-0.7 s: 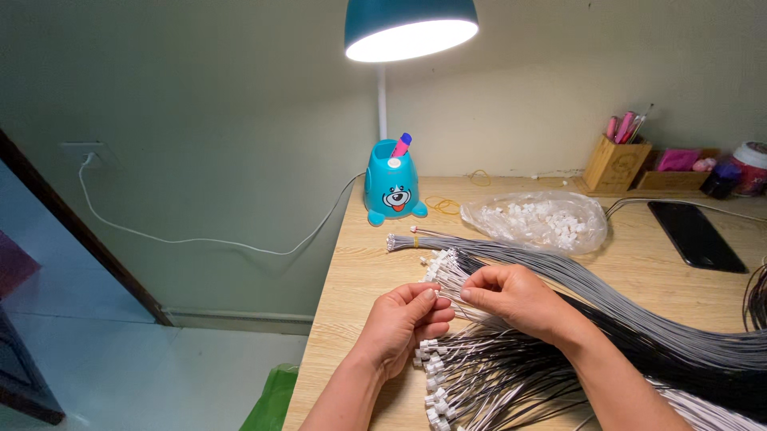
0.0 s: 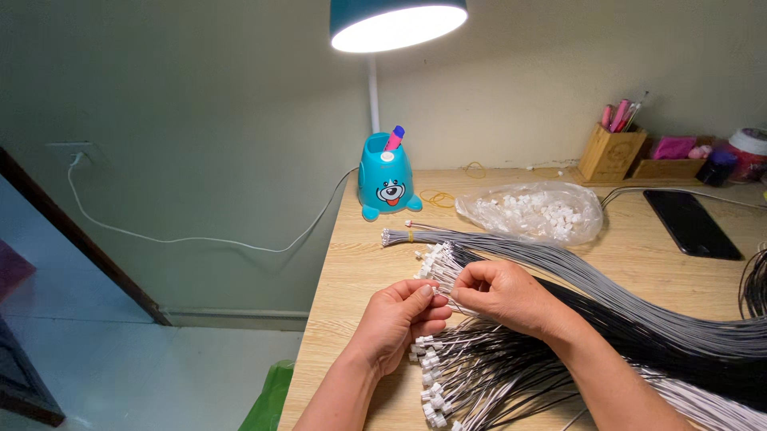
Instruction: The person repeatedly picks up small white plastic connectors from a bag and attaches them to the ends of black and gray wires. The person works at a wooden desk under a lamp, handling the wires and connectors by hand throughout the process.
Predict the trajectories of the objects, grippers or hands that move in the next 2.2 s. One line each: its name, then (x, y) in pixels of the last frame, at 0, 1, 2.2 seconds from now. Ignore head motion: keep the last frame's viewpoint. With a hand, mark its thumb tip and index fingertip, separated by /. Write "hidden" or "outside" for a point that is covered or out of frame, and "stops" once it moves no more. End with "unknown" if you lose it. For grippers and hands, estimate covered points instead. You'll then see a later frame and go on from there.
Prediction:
small white plastic connector: (434, 289) (440, 296) (437, 335)
thin white wire: (448, 292) (446, 298) (451, 336)
left hand: (432, 287)/(438, 288) (437, 293)/(441, 293) (431, 308)/(429, 300)
right hand: (457, 294)/(462, 304) (450, 301)/(454, 305) (457, 335)/(454, 336)

